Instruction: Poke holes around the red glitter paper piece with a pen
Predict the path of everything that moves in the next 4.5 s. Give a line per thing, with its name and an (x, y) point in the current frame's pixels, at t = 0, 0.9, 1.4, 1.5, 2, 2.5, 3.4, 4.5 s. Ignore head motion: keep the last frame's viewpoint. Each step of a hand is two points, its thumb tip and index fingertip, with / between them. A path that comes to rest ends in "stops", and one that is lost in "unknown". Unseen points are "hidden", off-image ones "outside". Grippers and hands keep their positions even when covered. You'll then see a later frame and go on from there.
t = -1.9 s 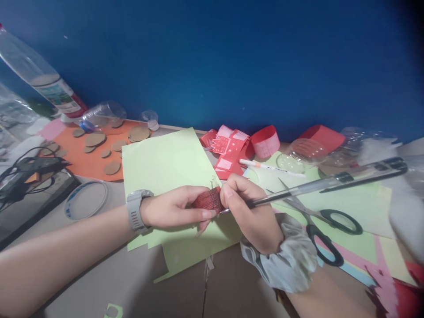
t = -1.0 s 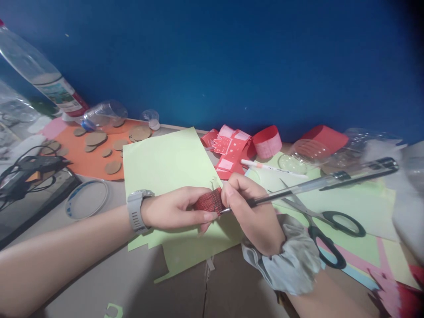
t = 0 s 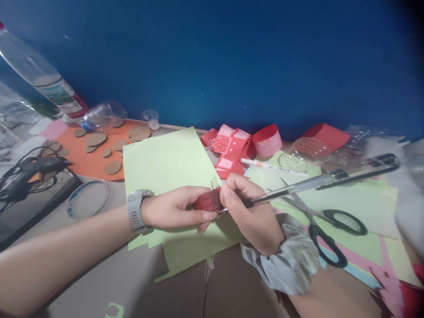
clear pen with black cap: (308, 184) (308, 182) (313, 186) (312, 188) (311, 191) (310, 188) (311, 189) (315, 195)

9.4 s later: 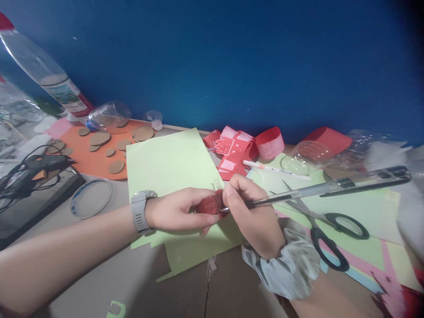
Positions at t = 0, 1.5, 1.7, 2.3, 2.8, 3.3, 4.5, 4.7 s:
clear pen with black cap: (315, 190) (315, 199) (314, 199) (313, 203) (314, 200) (320, 198) stops
left hand: (221, 220)/(213, 222) (214, 213)/(210, 224) stops

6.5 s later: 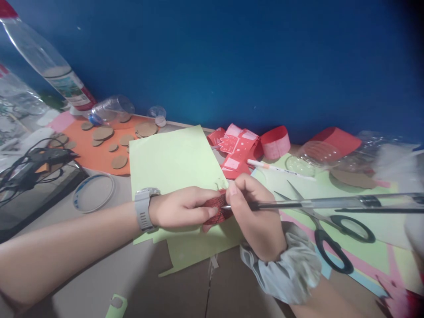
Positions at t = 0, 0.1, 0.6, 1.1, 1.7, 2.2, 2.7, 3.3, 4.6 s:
clear pen with black cap: (323, 203) (324, 203) (329, 201) (337, 224) (330, 203) (329, 205) (331, 207) (327, 209) (330, 204)

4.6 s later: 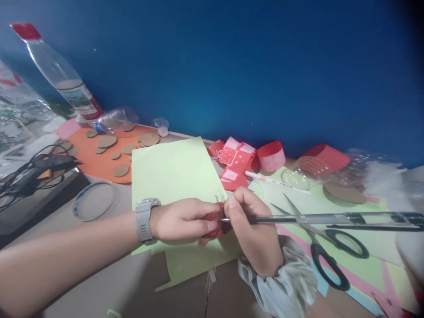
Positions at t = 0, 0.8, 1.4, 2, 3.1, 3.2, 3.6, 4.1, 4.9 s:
clear pen with black cap: (322, 219) (317, 224) (318, 227) (315, 228) (312, 224) (311, 224) (315, 222) (318, 222) (320, 224)

